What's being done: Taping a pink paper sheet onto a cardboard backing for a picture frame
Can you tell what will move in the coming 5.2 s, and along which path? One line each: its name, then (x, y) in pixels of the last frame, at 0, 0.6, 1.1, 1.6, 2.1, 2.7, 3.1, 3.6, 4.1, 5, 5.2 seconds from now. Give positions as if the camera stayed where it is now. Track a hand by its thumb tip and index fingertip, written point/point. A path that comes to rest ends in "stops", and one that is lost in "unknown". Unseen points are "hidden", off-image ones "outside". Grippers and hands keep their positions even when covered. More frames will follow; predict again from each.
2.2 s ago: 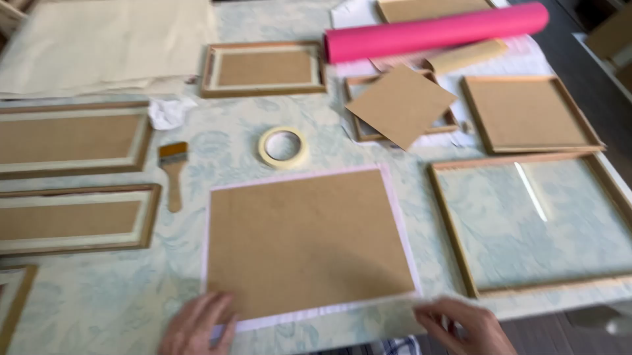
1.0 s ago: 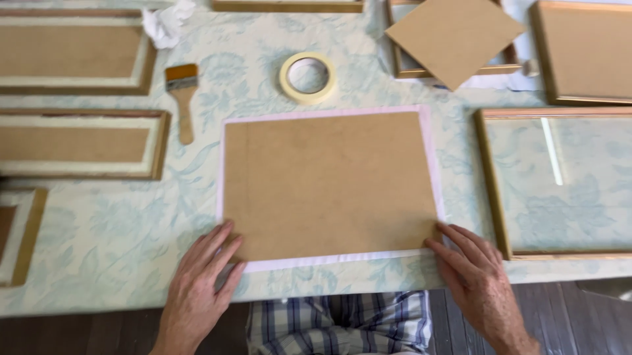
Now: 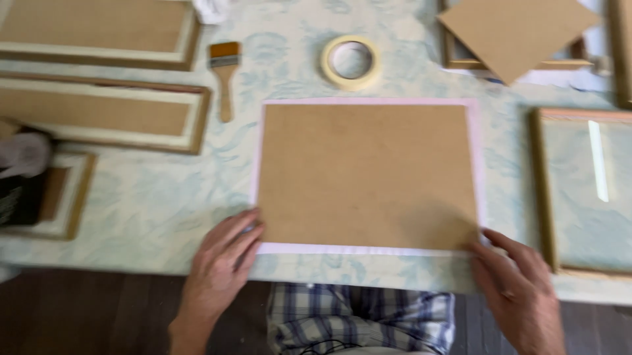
roll of masking tape: (350, 62) (350, 62) (350, 62) (350, 62) (350, 62) (384, 180) (375, 224) (352, 207) (358, 202) (356, 186) (357, 201)
short strip of masking tape: hidden hidden hidden hidden hidden hidden hidden (403, 209) (419, 214) (426, 198) (423, 203)
left hand: (260, 242)/(262, 225) (279, 254)/(280, 236) (282, 263)/(283, 251) (301, 195)/(298, 167) (365, 83)/(370, 75) (378, 228)/(349, 177) (393, 263)/(386, 202) (383, 243)/(386, 187) (391, 226)/(405, 209) (397, 194)/(395, 198) (391, 197)/(394, 199)
right hand: (477, 264)/(473, 244) (477, 262)/(469, 244) (457, 273)/(447, 256) (463, 244)/(454, 228) (432, 109)/(433, 90) (416, 174)/(420, 150) (434, 209)/(402, 192) (420, 204)/(414, 203) (446, 214)/(442, 213) (403, 195)/(406, 189) (400, 193)/(401, 193)

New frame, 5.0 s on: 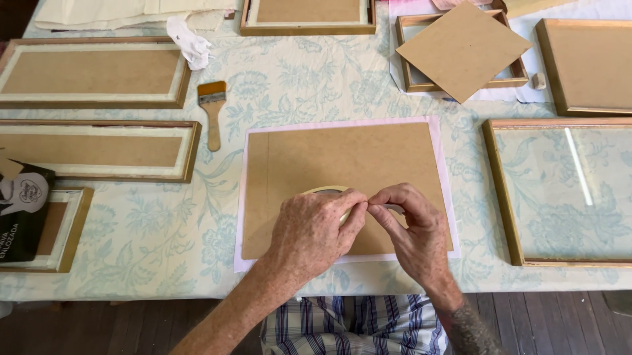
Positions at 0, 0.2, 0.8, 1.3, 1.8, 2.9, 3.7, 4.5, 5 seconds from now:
roll of masking tape: (329, 202) (328, 214) (191, 207) stops
short strip of masking tape: (389, 207) (385, 211) (409, 234) (380, 256) (361, 296) (343, 277) (346, 274) stops
left hand: (362, 205)/(362, 209) (356, 207)/(360, 210) (228, 209)/(226, 184) (305, 268)/(298, 243) (355, 297)/(353, 291) (330, 283)/(333, 284) (338, 280)/(335, 276) (318, 262)/(326, 259) (328, 253)/(322, 258)
right hand: (371, 206)/(372, 201) (365, 204)/(366, 204) (397, 240)/(400, 230) (385, 267)/(387, 245) (365, 304)/(361, 292) (364, 289)/(356, 278) (367, 289)/(351, 277) (372, 285)/(358, 273) (369, 284)/(355, 272)

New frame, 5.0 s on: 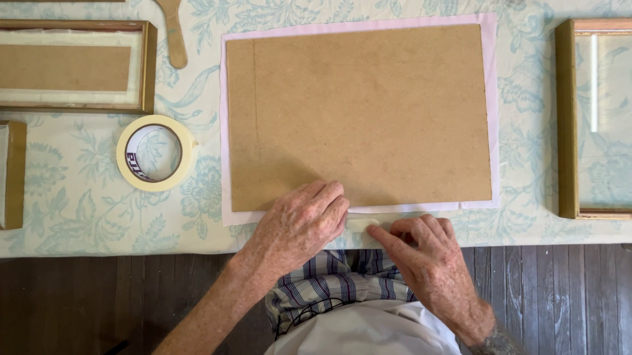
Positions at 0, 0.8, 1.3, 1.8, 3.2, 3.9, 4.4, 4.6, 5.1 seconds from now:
left hand: (338, 205)/(331, 212) (339, 205)/(332, 211) (341, 204)/(332, 210) (341, 208)/(334, 209) (335, 205)/(332, 213) (326, 205)/(332, 213) (332, 220)/(353, 205) (336, 218)/(347, 211) (351, 234)/(355, 212)
right hand: (387, 242)/(371, 228) (380, 238)/(359, 227) (383, 241)/(365, 227) (387, 241)/(371, 225) (393, 233)/(375, 217) stops

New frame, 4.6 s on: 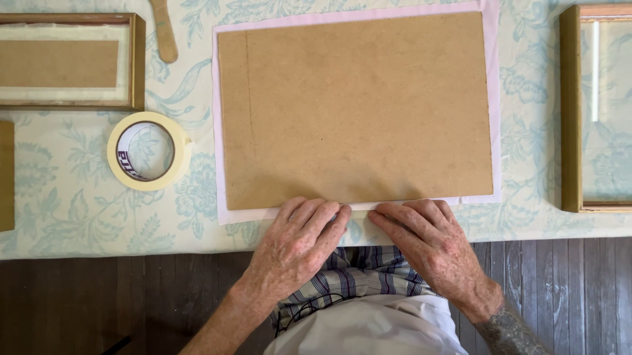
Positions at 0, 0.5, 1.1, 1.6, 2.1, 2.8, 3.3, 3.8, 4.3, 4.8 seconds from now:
short strip of masking tape: (360, 214) (363, 214) (365, 214) (365, 213) (366, 209) (367, 209) (365, 205) (366, 198) (363, 194) (363, 194)
left hand: (332, 215)/(344, 208) (349, 231)/(352, 209) (368, 249)/(355, 208) (367, 245)/(354, 207) (359, 211)/(354, 206) (358, 209)/(352, 203) (344, 203)/(350, 203) (358, 205)/(345, 202) (354, 196)/(341, 199) (361, 198)/(340, 186)
right hand: (390, 233)/(372, 211) (389, 235)/(374, 212) (391, 232)/(376, 215) (388, 230)/(377, 211) (379, 220)/(375, 205) (373, 213)/(372, 199) (378, 209)/(372, 198) (371, 200)/(380, 197) stops

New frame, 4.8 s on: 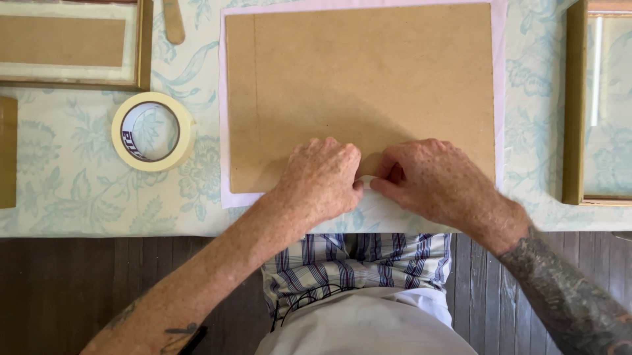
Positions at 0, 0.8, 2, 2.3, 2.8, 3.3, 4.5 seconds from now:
left hand: (363, 186)/(342, 174) (352, 185)/(341, 172) (347, 180)/(335, 180) (354, 182)/(334, 183) (356, 185)/(332, 182) (359, 181)/(343, 170) (252, 195)/(244, 175)
right hand: (372, 183)/(384, 184) (381, 182)/(406, 186) (381, 177)/(403, 181) (368, 185)/(406, 182) (378, 182)/(412, 182) (401, 177)/(421, 180) (325, 157)/(304, 130)

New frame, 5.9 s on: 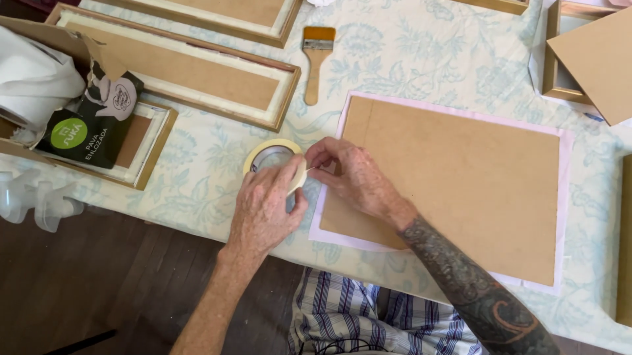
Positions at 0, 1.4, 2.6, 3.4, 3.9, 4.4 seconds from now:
roll of masking tape: (275, 166) (291, 181) (260, 156) stops
short strip of masking tape: (310, 170) (344, 173) (515, 110) (500, 104) (468, 94) (451, 100)
left hand: (300, 192)/(302, 156) (324, 170)/(326, 169) (453, 106)/(488, 89) (482, 110)/(494, 103) (459, 95)/(459, 91) (436, 96)/(436, 97)
right hand: (304, 176)/(304, 163) (327, 177)/(330, 168) (524, 107)/(508, 88) (520, 114)/(530, 69) (474, 89)/(470, 85) (467, 97)/(463, 90)

